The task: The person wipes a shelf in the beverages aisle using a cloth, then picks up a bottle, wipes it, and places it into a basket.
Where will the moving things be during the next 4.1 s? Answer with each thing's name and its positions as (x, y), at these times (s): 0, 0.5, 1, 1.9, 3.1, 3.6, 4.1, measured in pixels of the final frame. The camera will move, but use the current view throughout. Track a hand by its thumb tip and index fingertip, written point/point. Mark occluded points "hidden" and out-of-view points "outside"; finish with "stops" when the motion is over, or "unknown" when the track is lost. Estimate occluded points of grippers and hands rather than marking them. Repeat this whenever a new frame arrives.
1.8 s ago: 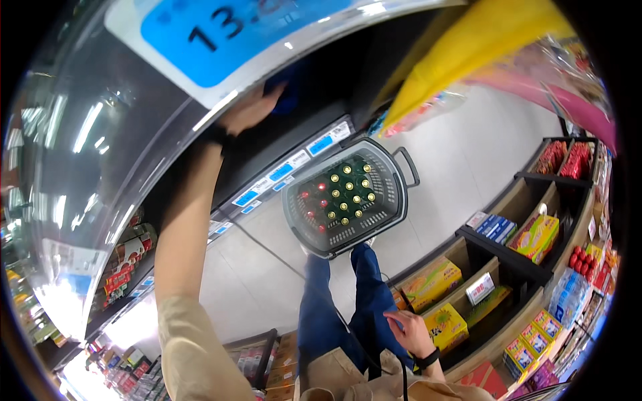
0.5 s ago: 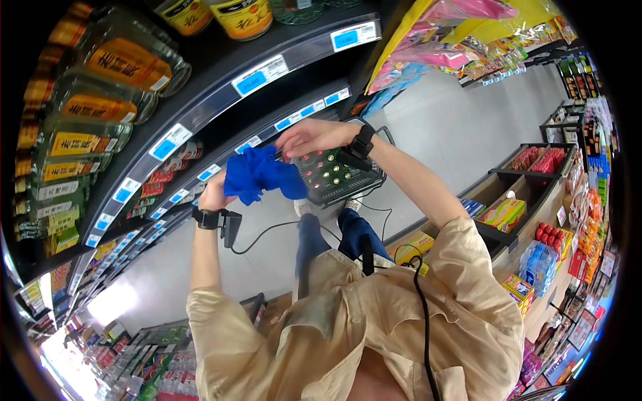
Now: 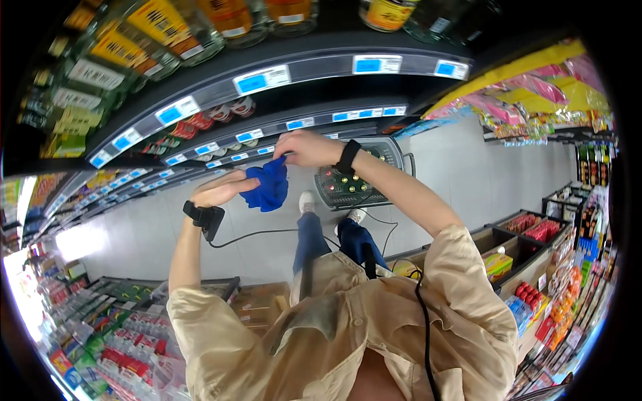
blue cloth: (267, 184) (224, 194) (215, 207) (252, 179) (423, 222) (436, 228) (443, 246)
left hand: (259, 181)/(244, 195) (199, 202)/(201, 185) (193, 206)/(194, 197) (240, 189)/(243, 180) (411, 206)/(407, 201) (445, 259)/(449, 257) (437, 274)/(446, 269)
right hand: (286, 164)/(277, 159) (269, 187)/(265, 187) (237, 205)/(229, 202) (282, 174)/(275, 170) (439, 239)/(441, 231) (421, 238)/(421, 234) (425, 231)/(428, 229)

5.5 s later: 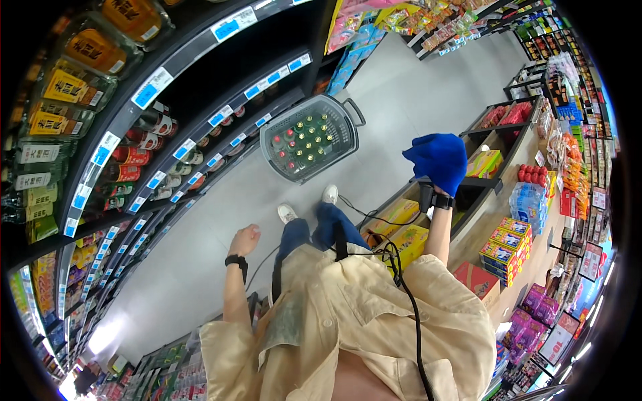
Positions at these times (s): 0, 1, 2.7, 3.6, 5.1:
blue cloth: (437, 160) (408, 139) (357, 149) (341, 154) (314, 152)
clear glass bottle with red cap: (293, 167) (293, 167) hidden (293, 164) (308, 153)
left hand: (258, 234)/(257, 228) (276, 174)/(278, 170) (292, 167)/(292, 167) (286, 161)/(285, 157) (301, 144)/(304, 138)
right hand: (459, 150)/(446, 135) (422, 146)/(418, 132) (368, 151)/(365, 140) (338, 154)/(338, 144) (307, 145)/(307, 136)

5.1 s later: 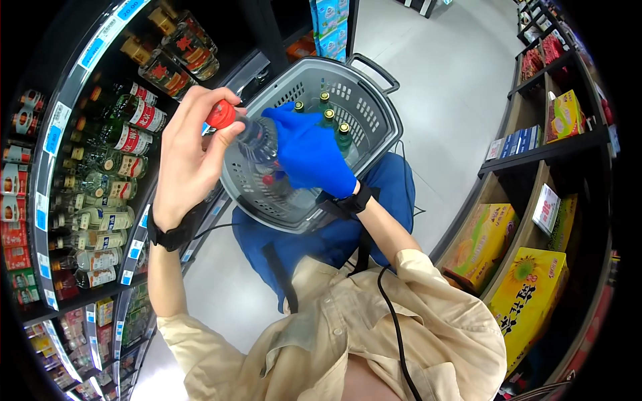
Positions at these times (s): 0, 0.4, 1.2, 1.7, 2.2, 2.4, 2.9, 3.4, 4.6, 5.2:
blue cloth: (309, 150) (332, 137) (459, 94) (498, 93) (392, 118) (344, 141) (320, 178) (317, 168) (329, 192) (311, 191)
clear glass bottle with red cap: (253, 138) (282, 128) (301, 134) (304, 139) (297, 122) (291, 121) (274, 143) (260, 148) (273, 173) (256, 175)
left hand: (235, 122)/(237, 101) (270, 112)/(280, 90) (270, 116)/(268, 99) (272, 119)/(269, 104) (257, 90)/(256, 74) (253, 93)/(249, 72) (226, 80)/(232, 82) (192, 72)/(202, 98) (231, 107)/(226, 131) (213, 113)/(208, 134)
right hand: (288, 138)/(281, 119) (303, 137)/(298, 114) (477, 72)/(464, 62) (487, 80)/(491, 85) (368, 127)/(371, 103) (313, 163)/(309, 112) (292, 165)/(288, 134) (282, 179)/(284, 132) (306, 194)/(298, 154) (279, 206)/(270, 155)

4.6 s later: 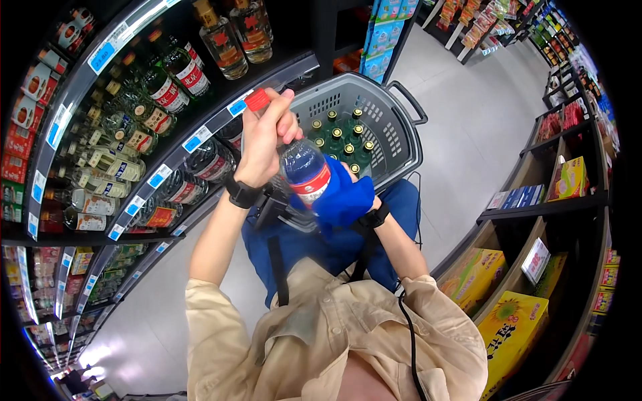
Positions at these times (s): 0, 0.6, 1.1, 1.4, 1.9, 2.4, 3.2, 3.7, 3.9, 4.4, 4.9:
blue cloth: (343, 198) (331, 191) (329, 184) (335, 180) (325, 184) (335, 186) (347, 175) (359, 156) (364, 148) (343, 176) (359, 164)
clear glass bottle with red cap: (301, 165) (288, 162) (288, 154) (283, 155) (295, 161) (330, 147) (330, 155) (326, 170) (330, 169) (324, 163) (323, 182)
left hand: (287, 91)/(276, 111) (270, 91)/(258, 108) (237, 114)/(238, 135) (235, 111)/(232, 132) (278, 103)/(272, 121) (278, 174)/(278, 166) (323, 197)/(297, 164) (308, 198)/(296, 171) (317, 201)/(299, 169) (324, 214)/(310, 180) (319, 205)/(296, 178)
right hand: (322, 196)/(321, 157) (298, 198)/(301, 149) (304, 176)/(310, 157) (309, 176)/(312, 156) (291, 186)/(303, 143) (306, 175)/(308, 162) (339, 160)/(333, 153) (342, 142)/(340, 136) (352, 137)/(348, 127) (322, 152)/(321, 141) (342, 154)/(334, 138)

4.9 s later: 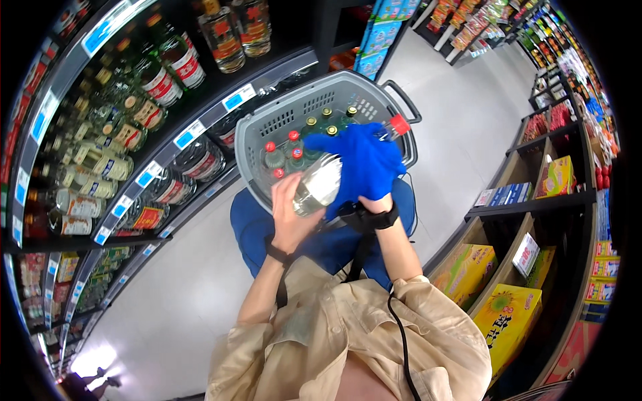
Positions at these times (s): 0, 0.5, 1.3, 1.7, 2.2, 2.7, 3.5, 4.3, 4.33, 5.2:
blue cloth: (363, 162) (370, 138) (339, 171) (344, 163) (355, 167) outside hidden hidden hidden hidden
clear glass bottle with red cap: (326, 180) (335, 184) (310, 177) (314, 181) (337, 158) outside hidden hidden hidden hidden
left hand: (320, 204)/(299, 176) (321, 226)/(318, 190) (301, 200)/(288, 182) (320, 206)/(296, 176) (331, 212)/(313, 172) (412, 76)/outside unknown
right hand: (346, 153)/(339, 136) (384, 124)/(367, 113) (330, 159)/(328, 144) (322, 149)/(324, 144) (327, 184)/(330, 136) outside unknown

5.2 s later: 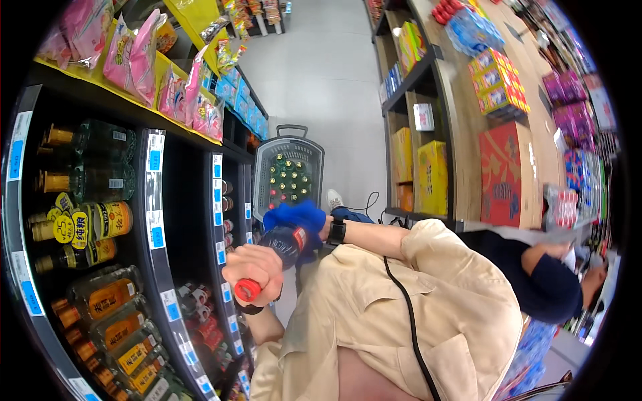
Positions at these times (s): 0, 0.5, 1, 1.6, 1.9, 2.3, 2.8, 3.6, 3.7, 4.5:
blue cloth: (297, 223) (311, 184) (305, 185) (291, 194) (282, 199) (263, 204) (243, 206) (257, 208) (256, 211) (287, 213)
clear glass bottle with red cap: (278, 251) (279, 208) (271, 201) (260, 189) (255, 194) (253, 198) (250, 224) (270, 236) (270, 237) (271, 217)
left hand: (278, 270)/(260, 281) (229, 210)/(238, 215) (217, 181)/(227, 182) (286, 227)/(260, 222) (297, 225)/(257, 213) (283, 229)/(243, 228) (277, 232)/(242, 227) (300, 239)/(268, 230) (302, 240)/(270, 230) (290, 234)/(255, 227)
right hand: (282, 223)/(268, 218) (295, 197)/(281, 186) (304, 218)/(270, 202) (278, 212)/(254, 200) (269, 217)/(242, 202) (250, 213)/(231, 188) (227, 214)/(222, 210) (244, 220)/(234, 206) (243, 225)/(232, 209) (282, 246)/(247, 213)

